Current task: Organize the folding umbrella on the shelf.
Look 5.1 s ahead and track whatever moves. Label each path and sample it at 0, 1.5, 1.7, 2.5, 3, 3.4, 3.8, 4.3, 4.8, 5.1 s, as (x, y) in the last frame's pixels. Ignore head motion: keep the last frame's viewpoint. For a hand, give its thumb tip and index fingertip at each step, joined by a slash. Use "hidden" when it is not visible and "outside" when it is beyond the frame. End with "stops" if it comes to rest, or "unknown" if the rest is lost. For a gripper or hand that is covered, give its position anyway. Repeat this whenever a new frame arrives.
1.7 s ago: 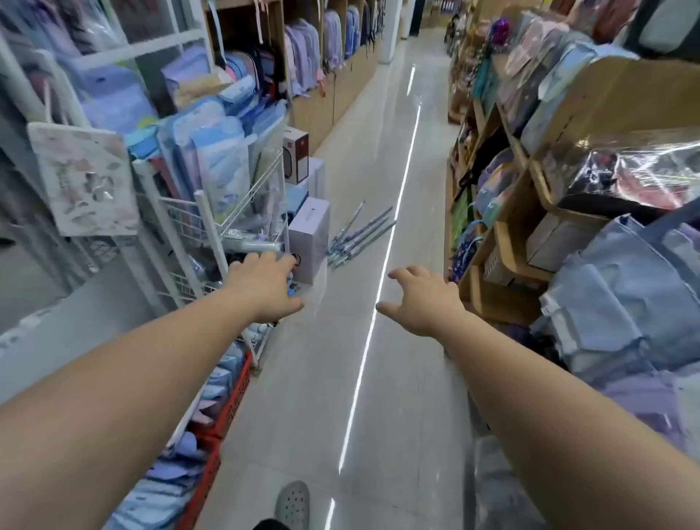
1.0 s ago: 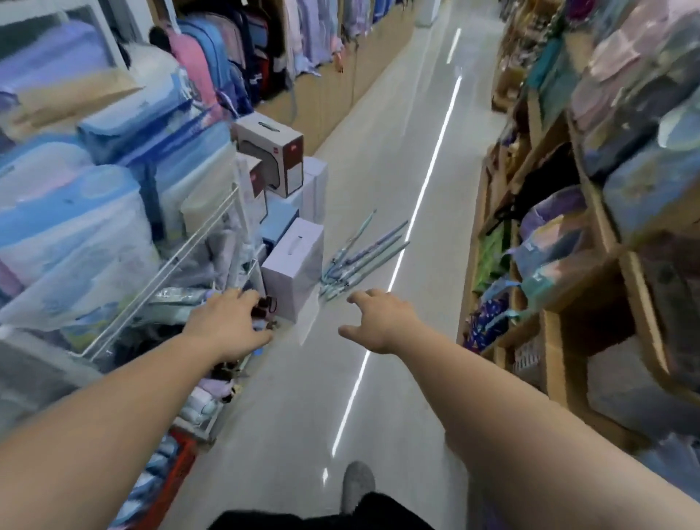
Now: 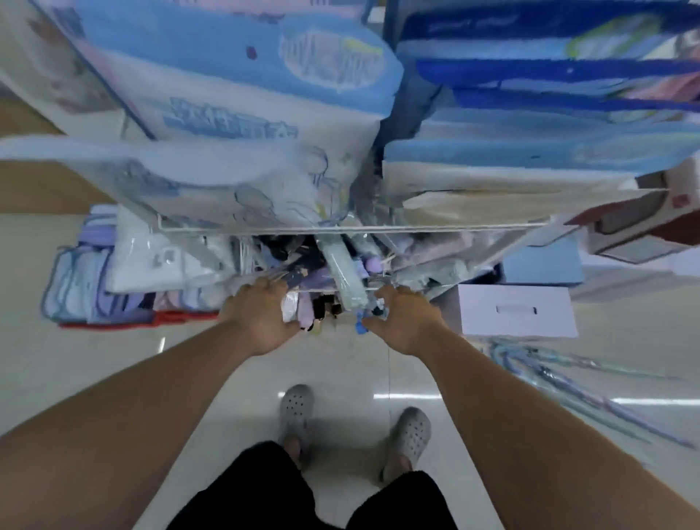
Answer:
sage green folding umbrella: (343, 273) (351, 266) (377, 258) (381, 202) (382, 210) (389, 216) (396, 223) stops
pale gray-green umbrella with paper tag: hidden (328, 233) (328, 233) (349, 224) (354, 221) (390, 221) (422, 199) (412, 206) stops
navy floral folding umbrella: (293, 270) (293, 270) (293, 270) (293, 270) (293, 270) (293, 270) (293, 270) (293, 270) (293, 270) (280, 319)
brown patterned folding umbrella: hidden hidden (303, 266) (303, 266) (303, 266) (303, 266) (303, 266) (303, 266) (315, 283) (282, 282)
left hand: (301, 323)/(287, 285) (324, 265)/(327, 245) (333, 250)/(340, 223) (362, 230)/(360, 207) (368, 231)/(365, 212) (399, 219)/(419, 198) (433, 208)/(436, 186) (388, 211)/(386, 192) (308, 244)/(301, 226) (283, 290)/(265, 263)
right hand: (362, 318)/(377, 292) (338, 263)/(332, 233) (365, 254)/(360, 221) (387, 209)/(387, 185) (389, 233)/(388, 210) (418, 241)/(422, 225) (419, 240)/(433, 210) (422, 229)/(429, 198) (346, 235)/(354, 208) (283, 265)/(277, 225)

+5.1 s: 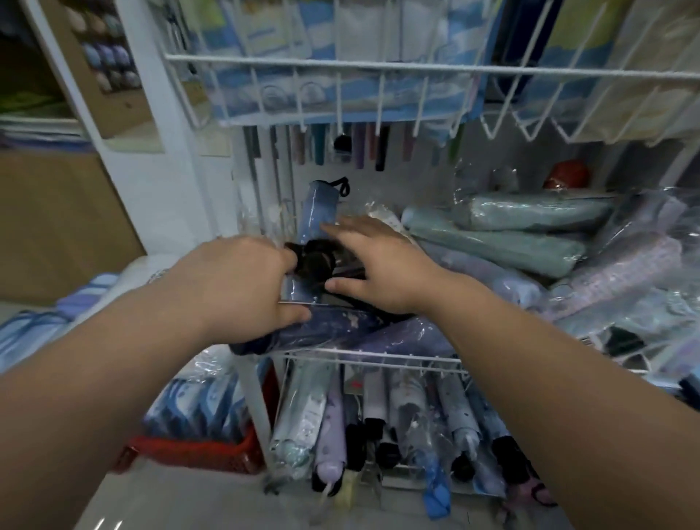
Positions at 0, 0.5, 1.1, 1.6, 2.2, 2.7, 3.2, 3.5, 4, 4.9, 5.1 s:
navy floral folding umbrella: (312, 326) (319, 317) (347, 263) (426, 217) (426, 217) (419, 252) (417, 240) stops
black folding umbrella: (342, 279) (334, 271) (321, 273) (308, 275) (332, 293) (352, 308) (370, 293) (370, 285) (356, 273) (401, 239) (408, 240)
white cartoon-print folding umbrella: (238, 308) (238, 308) (238, 308) (238, 308) (238, 308) (238, 308) (238, 308) (238, 308) (246, 324) (345, 252) (374, 229)
brown patterned folding umbrella: (328, 262) (375, 287) (393, 296) (409, 303) stops
left hand: (320, 314)/(293, 274) (283, 310)/(287, 294) (361, 255)/(334, 193) (402, 294)/(381, 274) (382, 276)/(373, 265) (324, 322)/(318, 298) (342, 302)/(338, 267) (333, 274)/(346, 234) (312, 350)/(283, 379) (363, 252)/(341, 245) (385, 219)/(368, 210)
right hand: (323, 284)/(324, 224) (386, 314)/(367, 287) (330, 292)/(338, 259) (416, 197)/(419, 195) (428, 243)/(434, 184) (423, 282)/(416, 272) (356, 314)/(358, 263) (342, 290)/(347, 260) (338, 291)/(345, 266) (385, 240)/(399, 225) (403, 218)/(411, 218)

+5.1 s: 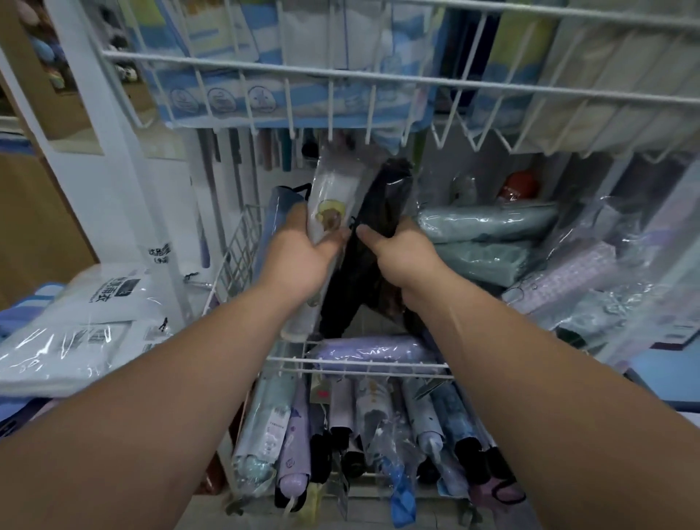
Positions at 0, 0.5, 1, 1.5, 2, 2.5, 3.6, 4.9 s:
navy floral folding umbrella: (372, 247) (372, 247) (372, 247) (372, 247) (372, 247) (372, 247) (350, 250) (347, 254)
black folding umbrella: (366, 246) (385, 248) (414, 231) (506, 255) (494, 273) (493, 251) (506, 236) (506, 236)
white cartoon-print folding umbrella: (326, 235) (339, 255) (348, 260) (445, 241) (490, 259) (489, 257) (421, 261) (421, 261)
blue folding umbrella with black strap: (276, 229) (276, 229) (276, 229) (276, 229) (276, 229) (276, 229) (272, 247) (254, 278)
left hand: (342, 226)/(326, 217) (365, 337)/(329, 261) (353, 322)/(342, 237) (455, 222)/(411, 165) (504, 380)/(471, 243) (512, 346)/(456, 238) (285, 273)/(283, 235) (275, 310)/(282, 289)
right hand: (360, 225)/(370, 225) (384, 205)/(379, 219) (424, 186)/(441, 196) (488, 187)/(524, 174) (478, 248)/(502, 197) (491, 255)/(501, 236) (333, 282)/(333, 247) (373, 289)/(361, 243)

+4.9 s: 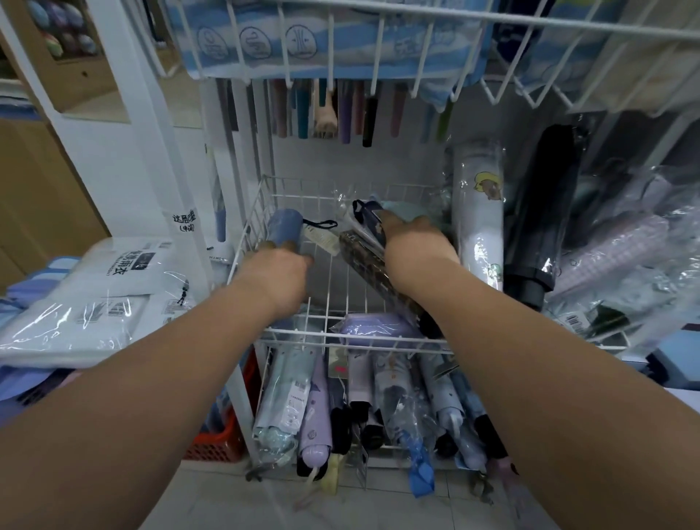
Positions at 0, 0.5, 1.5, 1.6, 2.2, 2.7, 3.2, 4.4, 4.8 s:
navy floral folding umbrella: (377, 227) (370, 183) (311, 276) (309, 275) (316, 262) (311, 277) stops
white cartoon-print folding umbrella: (479, 219) (479, 219) (479, 219) (479, 219) (479, 219) (507, 267) (504, 251) (278, 248) (272, 224)
blue folding umbrella with black strap: (281, 251) (282, 231) stops
left hand: (298, 285)/(305, 264) (355, 234)/(330, 176) (282, 290)/(290, 284) (283, 286)/(294, 277) (323, 259)/(320, 226) (476, 247)/(466, 208) (478, 247)/(458, 181) (277, 264)/(279, 230) (266, 267)/(279, 254)
right hand: (402, 264)/(389, 216) (366, 166)/(360, 112) (313, 287)/(314, 258) (310, 283)/(310, 258) (336, 249)/(335, 214) (489, 239)/(499, 233) (484, 232)/(493, 192) (279, 264)/(292, 222) (267, 254)/(270, 217)

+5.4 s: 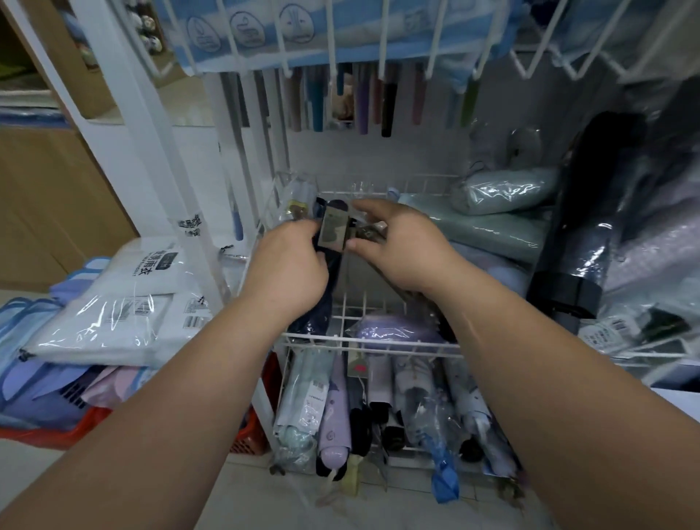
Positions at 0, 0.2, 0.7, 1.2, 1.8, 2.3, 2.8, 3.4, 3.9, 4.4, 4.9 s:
navy floral folding umbrella: (326, 268) (352, 250) (352, 250) (352, 250) hidden hidden hidden hidden hidden hidden hidden
black folding umbrella: (588, 219) (588, 219) (579, 238) (556, 217) (328, 252) (318, 248) (314, 251) (312, 257) (310, 257) (330, 248) (330, 248)
brown patterned folding umbrella: (399, 265) (399, 265) (399, 265) (399, 265) hidden hidden hidden hidden hidden (413, 290) (378, 295)
left hand: (313, 252)/(320, 234) (401, 237)/(395, 196) (566, 233)/(563, 193) (531, 220)/(528, 167) (320, 239)/(325, 208) (316, 266)/(317, 233) (319, 243)/(323, 219) (309, 253)/(319, 228) (300, 257)/(311, 238) (390, 275)/(397, 255) (408, 293)/(393, 256)
right hand: (344, 241)/(350, 202) (428, 231)/(432, 197) (582, 224)/(611, 181) (555, 200)/(579, 132) (330, 242)/(341, 207) (317, 267)/(336, 222) (319, 279)/(318, 243) (320, 263)/(320, 228) (328, 256)/(323, 233) (403, 278)/(416, 278) (415, 302)/(402, 288)

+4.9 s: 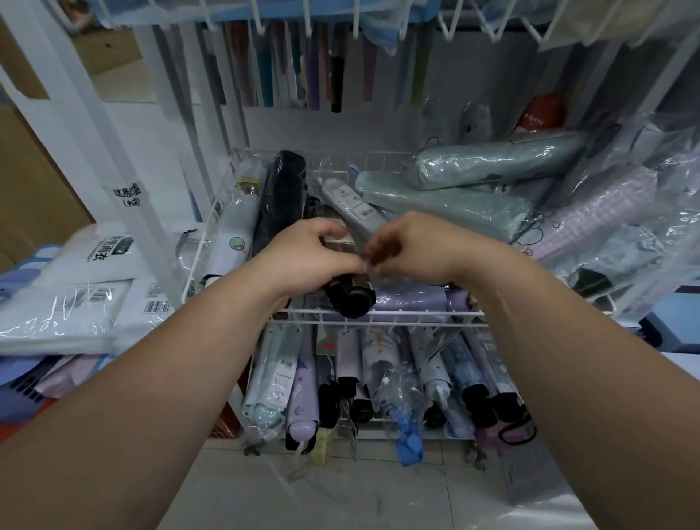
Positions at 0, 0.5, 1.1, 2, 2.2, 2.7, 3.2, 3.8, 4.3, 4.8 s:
brown patterned folding umbrella: (339, 268) (336, 267) (296, 230) (328, 254) stops
purple umbrella with heart handle: (410, 297) (406, 297) (412, 248) (386, 255) (383, 263) stops
gray wrapped umbrella with white label: (359, 214) (359, 214) (359, 214) (359, 214) (359, 214) (373, 217) (367, 203) (393, 234) (394, 230) (386, 215)
left hand: (367, 263)/(354, 229) (364, 293)/(366, 249) (311, 234)/(314, 211) (348, 286)/(347, 266) (350, 289)/(347, 263) (336, 209)/(346, 202) (334, 198)/(341, 178) (356, 225)/(365, 200) (351, 220)/(353, 193) (356, 196)/(369, 155)
right hand: (375, 273)/(362, 260) (388, 304)/(387, 297) (404, 230)/(393, 212) (384, 231)/(381, 217) (370, 241)/(368, 229) (386, 205)/(373, 199) (358, 206)/(354, 188) (385, 212)/(364, 183) (371, 223)/(373, 195) (358, 206)/(370, 185)

